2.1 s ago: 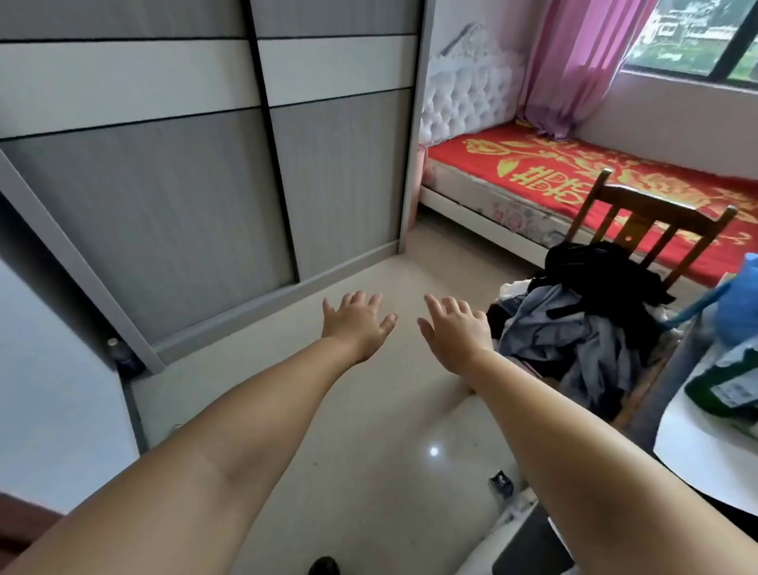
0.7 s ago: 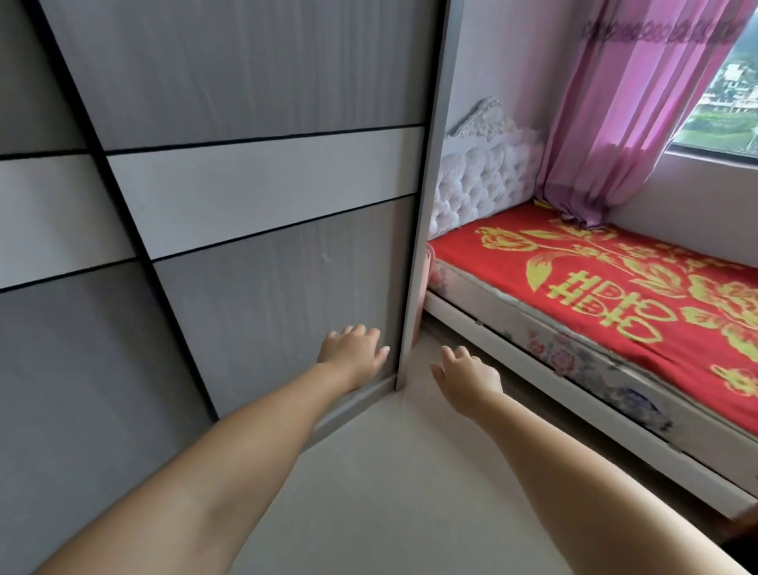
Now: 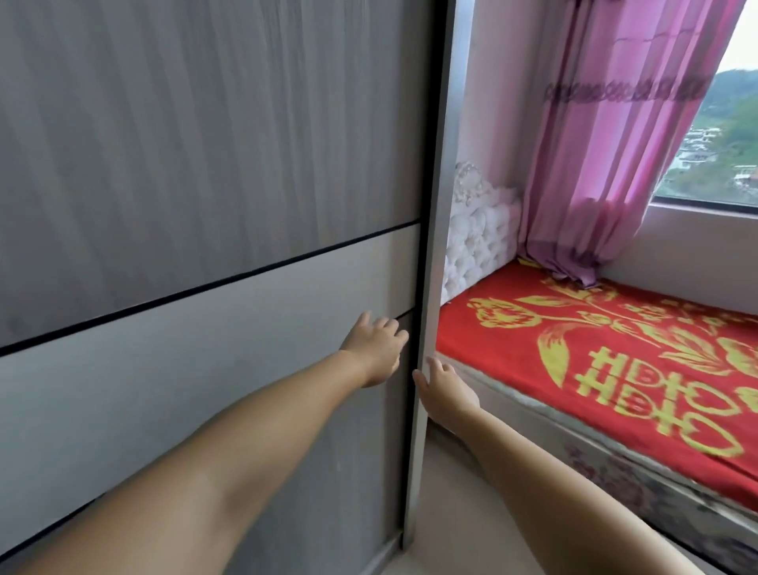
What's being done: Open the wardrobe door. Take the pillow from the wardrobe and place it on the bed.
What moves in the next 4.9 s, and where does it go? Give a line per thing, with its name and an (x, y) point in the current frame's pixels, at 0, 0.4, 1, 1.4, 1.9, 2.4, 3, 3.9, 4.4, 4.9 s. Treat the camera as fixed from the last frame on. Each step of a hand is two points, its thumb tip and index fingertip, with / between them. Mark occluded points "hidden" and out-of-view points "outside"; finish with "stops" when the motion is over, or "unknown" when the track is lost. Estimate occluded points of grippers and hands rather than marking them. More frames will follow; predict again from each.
grey sliding wardrobe door with white stripe: (225, 308) (252, 276) (262, 282) (223, 296) (24, 392) outside hidden outside outside hidden
left hand: (395, 351)/(395, 335) (413, 282)/(423, 263) (415, 275)/(424, 263) (390, 283)/(393, 271) (275, 326)/(283, 323) (22, 429)/(28, 452) outside (267, 476)/(256, 464) (266, 467)/(254, 455) (237, 469)/(225, 451)
right hand: (417, 368)/(427, 358) (396, 301)/(416, 295) (395, 309)/(418, 302) (382, 317)/(395, 316) (287, 378)/(298, 367) (88, 498)/(121, 484) outside (310, 454)/(306, 432) (305, 446)/(299, 427) (276, 440)/(273, 422)

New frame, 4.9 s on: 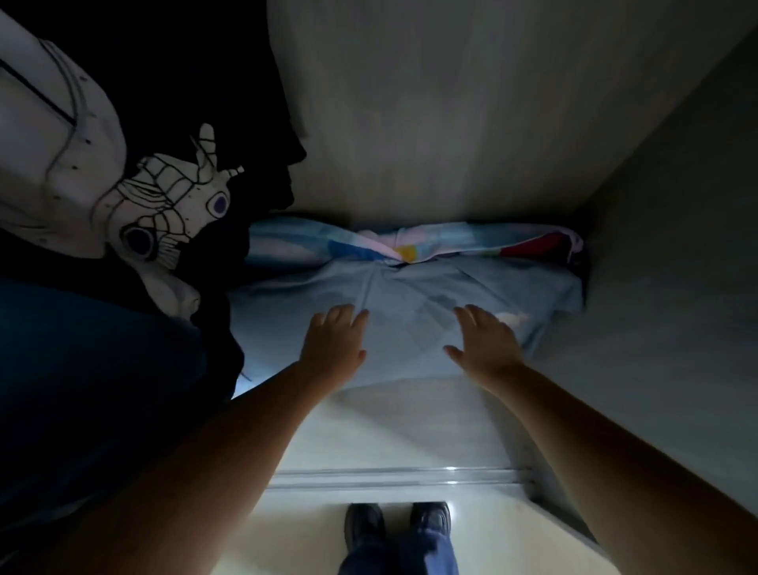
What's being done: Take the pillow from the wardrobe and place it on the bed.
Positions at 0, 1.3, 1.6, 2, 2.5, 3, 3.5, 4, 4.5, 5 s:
plain blue pillow: (403, 320) (430, 399) (486, 521) outside hidden hidden hidden hidden hidden hidden
left hand: (367, 347)/(366, 303) (366, 323)/(354, 314) (429, 411)/(421, 399) outside unknown
right hand: (444, 342)/(457, 302) (505, 428)/(517, 414) outside unknown

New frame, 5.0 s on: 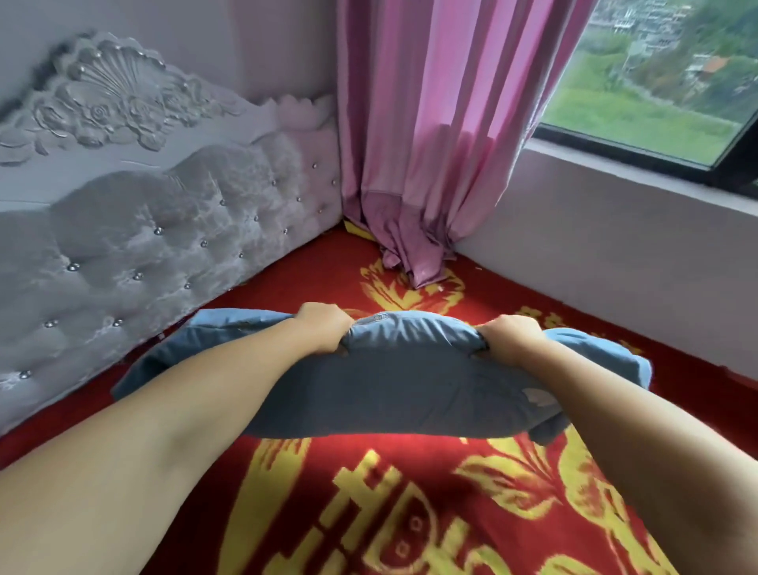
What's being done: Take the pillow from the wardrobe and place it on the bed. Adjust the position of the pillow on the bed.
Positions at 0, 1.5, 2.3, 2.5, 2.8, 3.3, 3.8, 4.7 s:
plain blue pillow: (400, 377) (373, 242) (348, 205) (335, 198) (345, 190) (364, 210) (351, 231) (358, 236)
left hand: (345, 346)/(340, 334) (332, 237)/(324, 232) (315, 207)/(308, 201) (303, 202)/(296, 196) (311, 197)/(298, 194) (331, 213)/(316, 216) (323, 250)/(309, 242) (324, 279)/(309, 295)
right hand: (474, 347)/(476, 339) (415, 214)/(419, 212) (387, 188)/(391, 187) (372, 185)/(377, 185) (371, 168)/(374, 165) (371, 190)/(371, 189) (354, 226)/(347, 218) (399, 233)/(404, 238)

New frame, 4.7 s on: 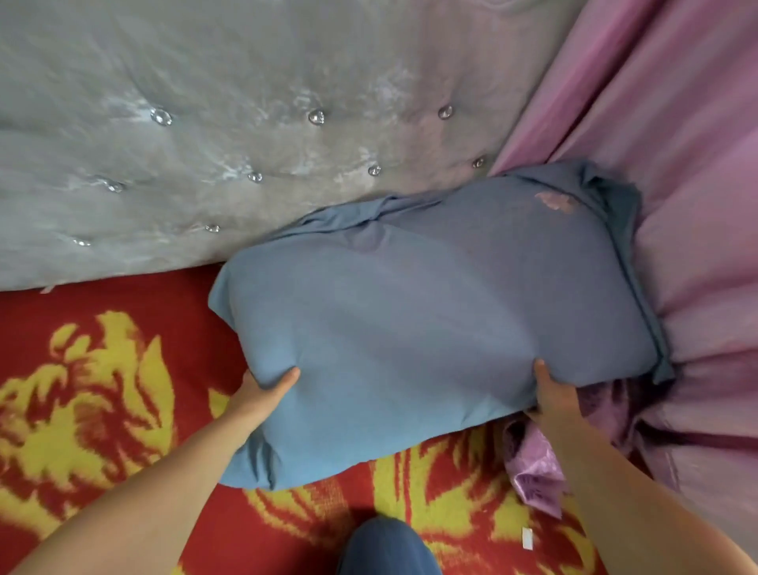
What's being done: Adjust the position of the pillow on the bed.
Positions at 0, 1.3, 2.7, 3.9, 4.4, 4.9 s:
plain blue pillow: (432, 320) (414, 324) stops
left hand: (300, 370)/(269, 368) (222, 235)/(228, 168) (370, 233)/(373, 172) outside outside outside
right hand: (531, 359)/(538, 366) (364, 269)/(389, 235) (530, 235)/(563, 159) unknown

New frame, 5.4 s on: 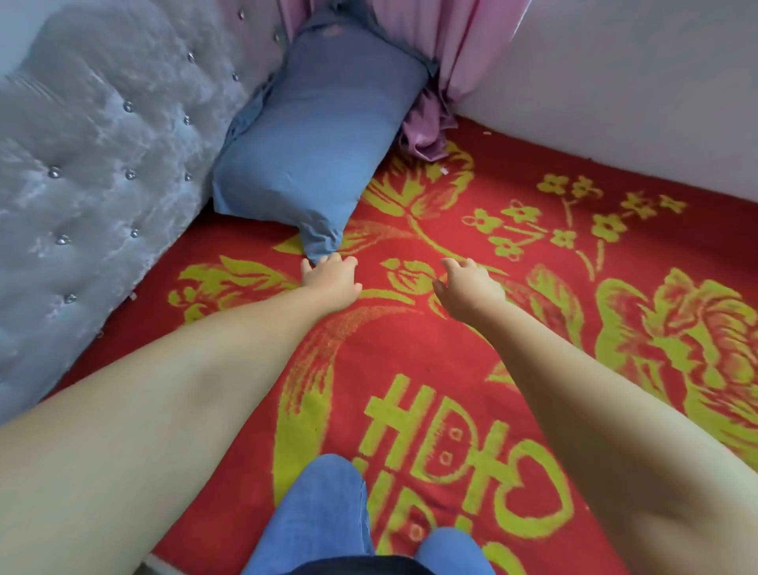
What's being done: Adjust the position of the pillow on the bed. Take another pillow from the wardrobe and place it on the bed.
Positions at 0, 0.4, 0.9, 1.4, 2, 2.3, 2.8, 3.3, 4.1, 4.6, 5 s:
left hand: (360, 282)/(351, 263) (384, 362)/(369, 336) (324, 407)/(312, 373) outside/(162, 532) outside outside unknown
right hand: (435, 275)/(445, 262) (462, 338)/(457, 318) (393, 394)/(391, 362) (264, 549)/(280, 502) outside outside unknown

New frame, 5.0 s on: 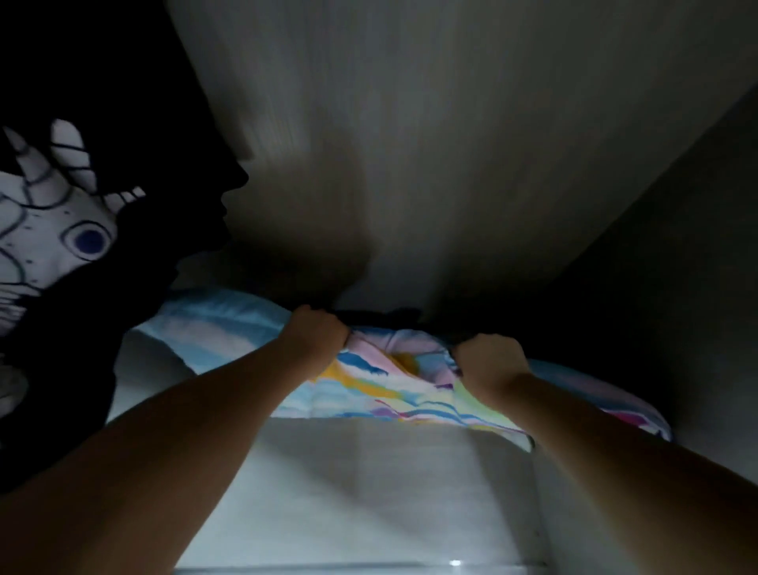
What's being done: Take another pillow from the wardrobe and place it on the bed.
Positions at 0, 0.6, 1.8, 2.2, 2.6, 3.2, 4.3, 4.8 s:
multicolored feather-print pillow: (391, 373) outside hidden hidden hidden hidden outside outside
left hand: (336, 335)/(334, 333) (385, 525)/(390, 491) unknown
right hand: (453, 360)/(459, 356) outside unknown

